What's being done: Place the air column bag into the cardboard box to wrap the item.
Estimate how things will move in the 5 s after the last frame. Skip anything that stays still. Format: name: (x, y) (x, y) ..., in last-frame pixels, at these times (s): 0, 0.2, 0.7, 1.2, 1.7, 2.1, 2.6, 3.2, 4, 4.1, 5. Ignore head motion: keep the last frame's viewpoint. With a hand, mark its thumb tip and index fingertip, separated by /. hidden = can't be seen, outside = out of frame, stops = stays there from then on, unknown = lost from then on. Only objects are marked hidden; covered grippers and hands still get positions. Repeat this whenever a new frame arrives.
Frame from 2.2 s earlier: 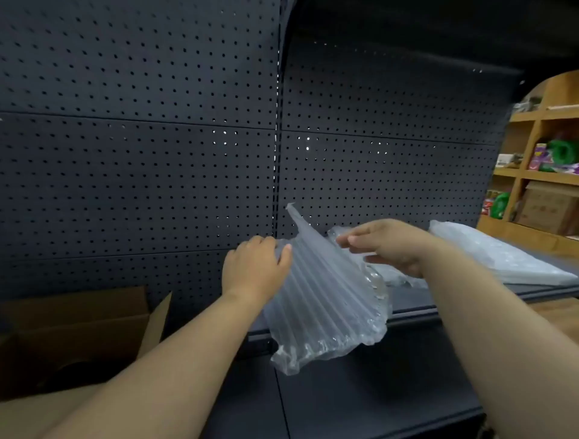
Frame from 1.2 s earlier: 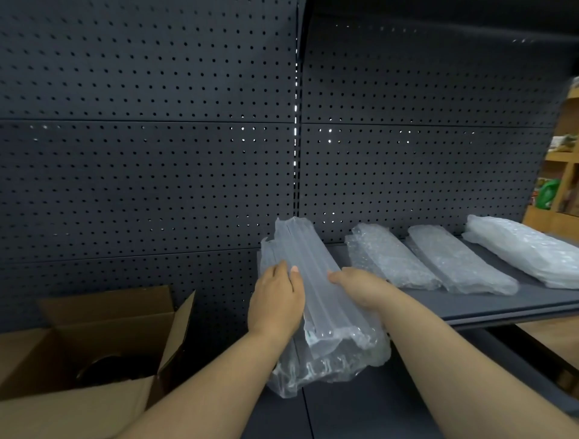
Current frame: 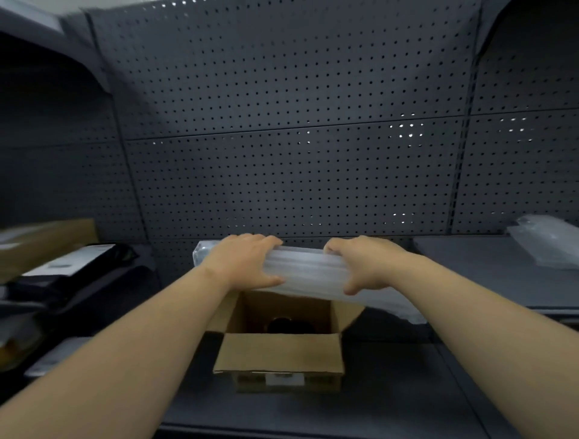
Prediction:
clear air column bag: (308, 273) (273, 278) (271, 277) (283, 274) (280, 272) (281, 274) (286, 272) (289, 273) (294, 290) (294, 292) (293, 297)
left hand: (287, 275)/(284, 237) (242, 286)/(239, 260) (233, 281)/(230, 259) (234, 282)/(231, 257) (240, 285)/(236, 267) (248, 284)/(241, 274) (254, 278)/(246, 272) (262, 277)/(255, 272) (269, 293)/(264, 289) (270, 296)/(265, 292) (273, 301)/(268, 294)
right hand: (344, 288)/(323, 255) (311, 288)/(296, 261) (322, 282)/(318, 257) (336, 274)/(330, 253) (324, 275)/(321, 258) (319, 276)/(320, 264) (321, 276)/(327, 269) (314, 272)/(324, 274) (317, 290)/(331, 282) (317, 292)/(331, 282) (318, 309)/(322, 288)

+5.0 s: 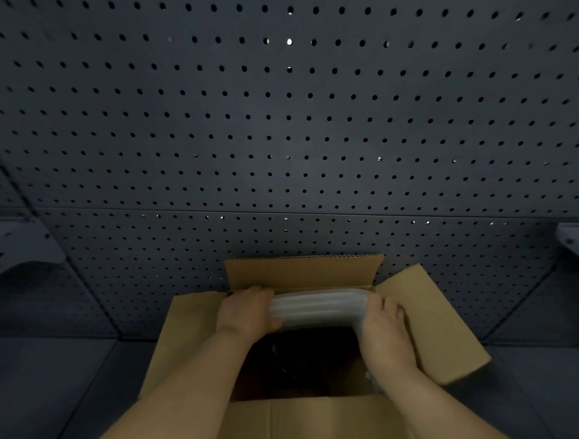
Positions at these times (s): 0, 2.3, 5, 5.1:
clear air column bag: (318, 309) (318, 336) (318, 333) (318, 330)
left hand: (285, 315)/(274, 298) (277, 334)/(291, 315) (271, 340)/(281, 325) (275, 335)/(281, 323)
right hand: (363, 332)/(368, 295) (363, 343)/(362, 314) (353, 360)/(354, 312) (358, 357)/(349, 314)

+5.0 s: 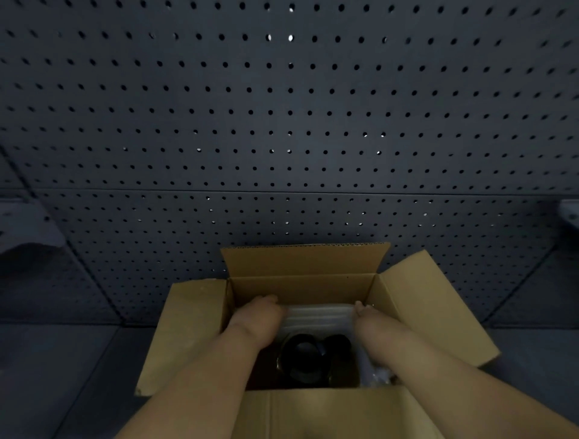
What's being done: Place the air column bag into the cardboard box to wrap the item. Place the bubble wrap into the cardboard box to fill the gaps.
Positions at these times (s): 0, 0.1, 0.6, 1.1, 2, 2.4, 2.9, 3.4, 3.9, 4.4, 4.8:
left hand: (274, 322)/(283, 308) (278, 317)/(283, 306) (344, 257)/(322, 255) (530, 271)/(473, 265) outside outside outside outside outside outside outside
right hand: (355, 341)/(355, 295) (360, 337)/(351, 297) (409, 268)/(408, 259) outside outside outside outside outside outside outside outside

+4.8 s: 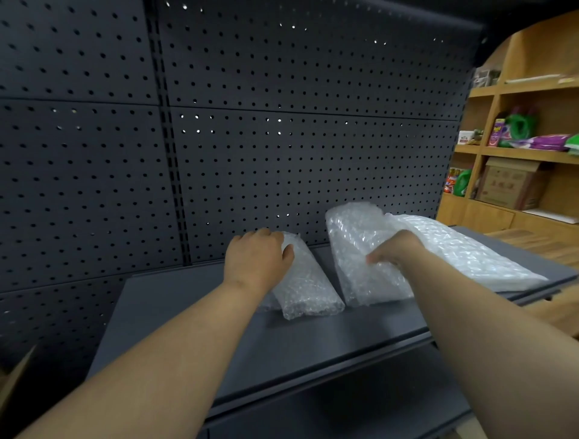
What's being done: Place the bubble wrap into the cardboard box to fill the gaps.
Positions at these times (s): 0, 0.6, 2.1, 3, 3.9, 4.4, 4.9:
folded bubble wrap sheet: (366, 255) (290, 209) outside outside outside outside outside
left hand: (288, 239)/(277, 236) (271, 200)/(253, 135) outside outside outside outside outside
right hand: (365, 262)/(389, 252) (286, 219)/(300, 188) outside outside outside outside outside

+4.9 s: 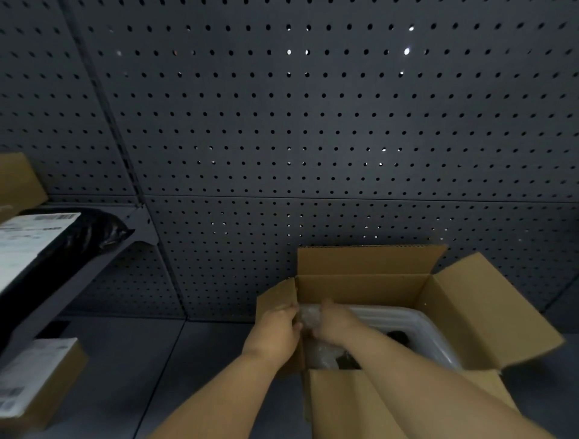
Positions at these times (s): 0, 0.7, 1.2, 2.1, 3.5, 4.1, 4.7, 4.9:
left hand: (301, 315)/(299, 292) (302, 313)/(300, 292) (302, 312)/(299, 291) (319, 289)/(310, 291) outside outside outside outside
right hand: (310, 326)/(318, 306) (322, 342)/(307, 335) (327, 352)/(303, 329) (354, 295)/(343, 275) outside outside outside outside

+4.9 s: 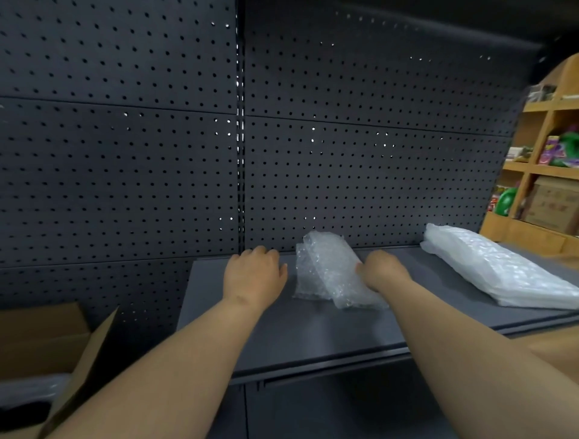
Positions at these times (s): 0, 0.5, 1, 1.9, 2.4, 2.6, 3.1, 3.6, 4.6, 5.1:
folded bubble wrap sheet: (335, 271) (321, 270) (319, 269) (271, 254) (87, 278) outside outside outside outside outside
left hand: (283, 257)/(271, 256) (278, 255)/(270, 260) (306, 271)/(297, 266) (252, 231)/(254, 180) (65, 271)/(61, 260) outside outside outside outside outside
right hand: (363, 264)/(369, 276) (330, 261)/(342, 268) (317, 268)/(331, 268) (284, 241)/(281, 238) (122, 272)/(116, 261) (22, 296)/(28, 284) outside outside outside outside/(1, 438)

